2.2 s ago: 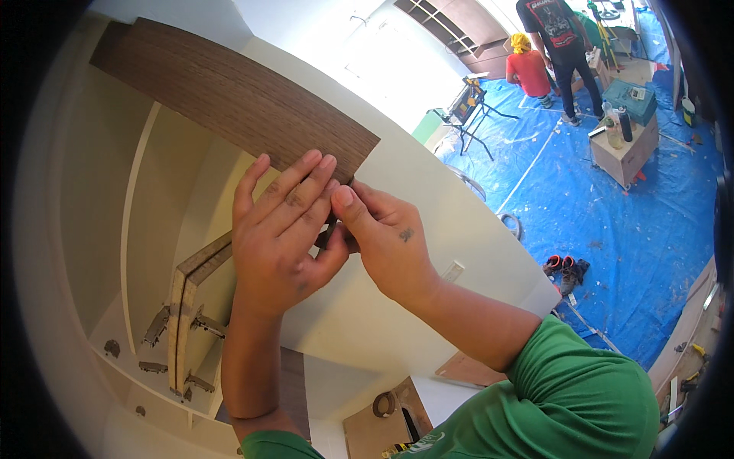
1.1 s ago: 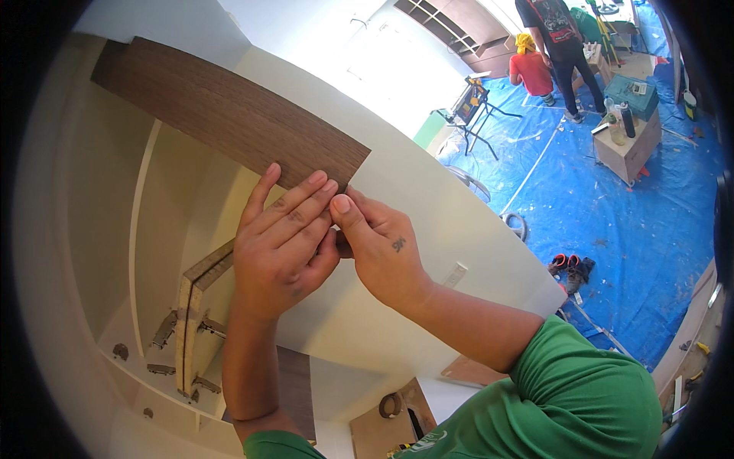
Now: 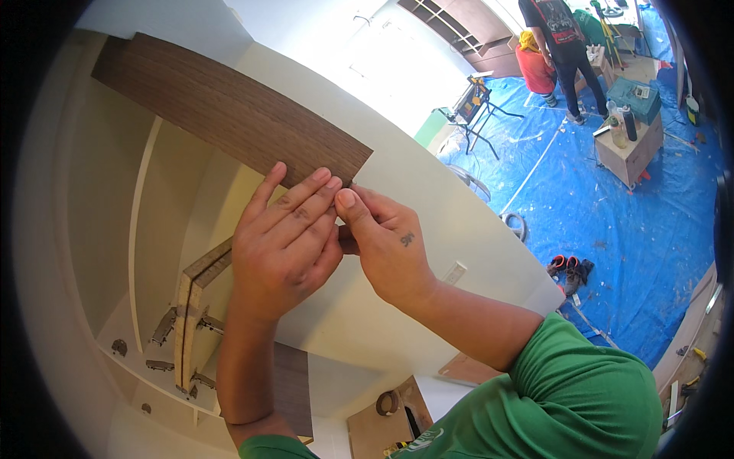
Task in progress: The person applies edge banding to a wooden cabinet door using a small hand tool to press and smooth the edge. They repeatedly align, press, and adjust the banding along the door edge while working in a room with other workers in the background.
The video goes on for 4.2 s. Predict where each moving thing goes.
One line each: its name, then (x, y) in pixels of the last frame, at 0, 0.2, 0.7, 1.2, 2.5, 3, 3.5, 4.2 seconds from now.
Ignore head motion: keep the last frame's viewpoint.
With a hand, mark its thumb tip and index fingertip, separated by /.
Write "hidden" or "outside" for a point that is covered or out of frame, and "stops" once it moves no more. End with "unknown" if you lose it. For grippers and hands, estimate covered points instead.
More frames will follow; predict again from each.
flat steel plane blade: (347, 239) (350, 236) (348, 237) (348, 233) (351, 228) (349, 230) (351, 228) (355, 224)
left hand: (323, 222)/(331, 206) (327, 215)/(334, 202) (320, 228)/(331, 194) (321, 227)/(338, 192) (323, 228)/(336, 196) (324, 230)/(337, 198) (323, 231)/(337, 197) (325, 228)/(342, 193)
right hand: (345, 190)/(326, 205) (349, 183)/(327, 200) (347, 186)/(328, 190) (349, 184)/(330, 207) (350, 185)/(333, 202) (346, 191)/(337, 210) (347, 187)/(339, 211) (352, 184)/(339, 205)

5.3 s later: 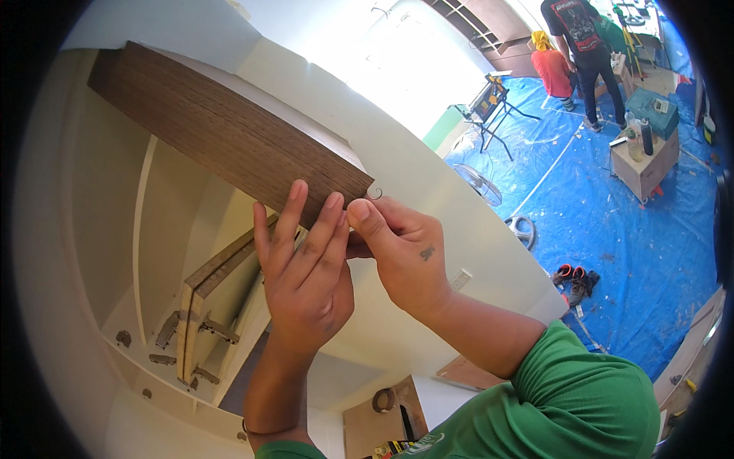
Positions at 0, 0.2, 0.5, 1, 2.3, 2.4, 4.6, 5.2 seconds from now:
brown wood-grain cabinet door: (227, 131) (228, 130) (227, 128) (223, 125) (375, 162) (375, 157) (343, 129) (293, 142)
flat steel plane blade: (358, 244) (357, 245) (362, 240) (372, 230) (645, 330) (651, 330) (413, 119) (443, 135)
left hand: (330, 247)/(344, 215) (332, 244)/(346, 212) (330, 241)/(347, 206) (342, 221)/(359, 189) (365, 183)/(355, 172) (355, 173)/(349, 168) (324, 225)/(287, 223) (356, 268)/(322, 269)
right hand: (357, 203)/(341, 220) (356, 202)/(340, 216) (362, 196)/(342, 211) (375, 177)/(349, 187) (637, 323)/(641, 330) (639, 327)/(645, 332) (424, 138)/(411, 132) (428, 160)/(422, 154)

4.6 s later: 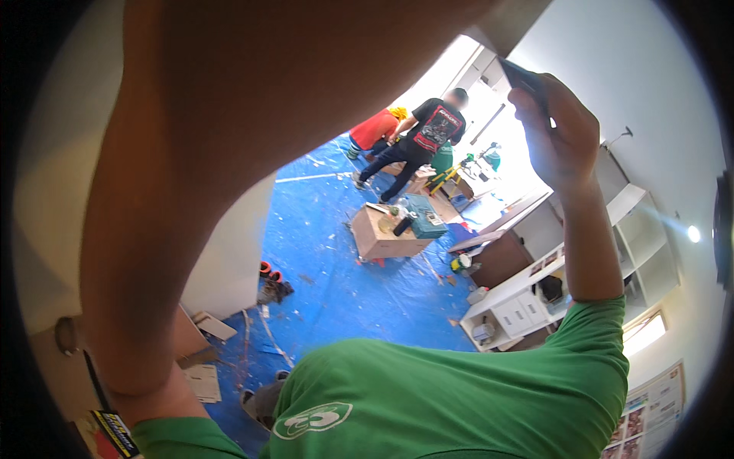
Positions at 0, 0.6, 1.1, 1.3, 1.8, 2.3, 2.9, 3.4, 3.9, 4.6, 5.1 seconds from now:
brown wood-grain cabinet door: (510, 21) outside outside outside outside outside hidden hidden hidden hidden hidden
flat steel plane blade: (525, 85) (441, 86) (409, 88) (408, 82) (403, 201) (352, 382) (313, 425) (358, 437) (380, 428) (378, 436) hidden
reddish-brown wooden hand plane: hidden hidden hidden hidden hidden hidden outside outside outside outside (456, 434)
left hand: outside (417, 74)/(446, 16) (512, 121)/(466, 55) (487, 82)/(454, 47) (480, 136)/(425, 36) (573, 146)/(454, 45) (252, 343)/(251, 338) (217, 353)/(211, 354) (254, 356)/(247, 355) (239, 366)/(224, 364) (288, 377)/(277, 387)
right hand: (512, 94)/(514, 83) (484, 98)/(490, 92) (471, 109)/(484, 94) (478, 98)/(482, 87) (421, 206)/(426, 211) (356, 377)/(358, 380) (329, 428)/(334, 431) (369, 434)/(376, 440) (394, 427)/(403, 426) outside (450, 443)/(446, 434)

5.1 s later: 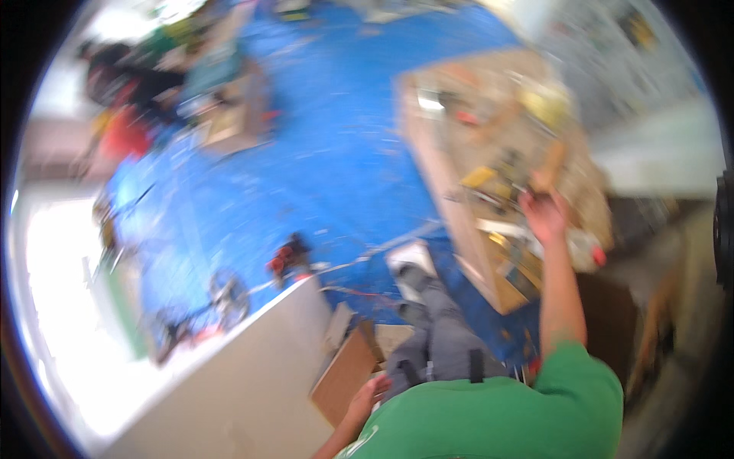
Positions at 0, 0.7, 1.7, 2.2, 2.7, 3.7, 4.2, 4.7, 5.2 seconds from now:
reddish-brown wooden hand plane: (547, 172) (178, 387) outside outside hidden hidden hidden hidden hidden
right hand: (555, 194)/(536, 177) (237, 402)/(205, 364) outside/(184, 427) outside unknown

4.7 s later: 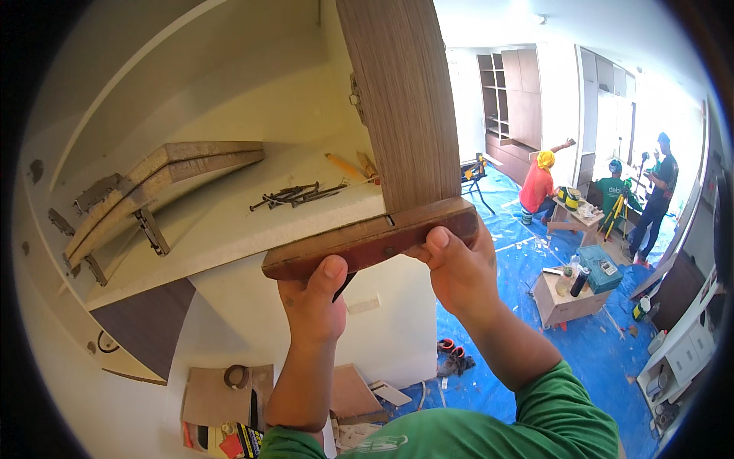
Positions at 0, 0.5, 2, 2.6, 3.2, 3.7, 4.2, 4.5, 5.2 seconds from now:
reddish-brown wooden hand plane: (369, 241) (369, 241) (422, 223) (413, 225) (438, 214) (400, 288) (363, 317) (368, 321) (401, 247)
left hand: (329, 262)/(303, 216) (325, 267)/(299, 219) (399, 236)/(365, 193) (370, 237)/(336, 204) (407, 226)/(370, 186) (382, 303)/(358, 280) (348, 333)/(323, 313) (354, 337)/(328, 316) (353, 265)/(352, 234)
right hand: (435, 227)/(424, 194) (428, 230)/(422, 196) (490, 208)/(472, 180) (482, 212)/(463, 181) (500, 201)/(482, 176) (457, 216)/(462, 192) (456, 196)/(460, 189) (449, 198)/(454, 195) (467, 292)/(449, 238)

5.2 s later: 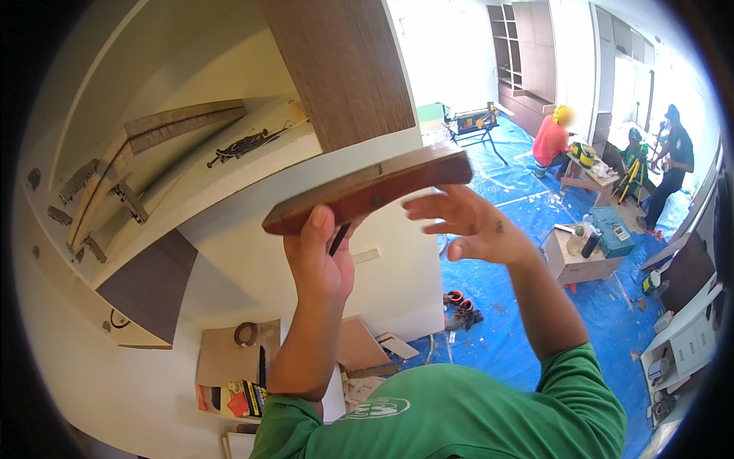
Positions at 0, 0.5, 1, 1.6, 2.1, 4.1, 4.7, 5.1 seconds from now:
reddish-brown wooden hand plane: (367, 192) (348, 174) (330, 182) (373, 164) (386, 161) (380, 164) (449, 140) (533, 243)
left hand: (310, 213)/(317, 180) (290, 195)/(280, 160) (291, 202)/(268, 162) (348, 188)/(314, 144) (352, 187)/(325, 144) (343, 184)/(311, 143) (434, 159)/(410, 123) (419, 229)/(408, 216)
right hand: (444, 243)/(428, 182) (413, 160)/(402, 130) (401, 154)/(391, 122) (449, 141)/(427, 110) (461, 139)/(442, 107) (466, 143)/(438, 115) (531, 117)/(493, 100) (580, 217)/(558, 200)

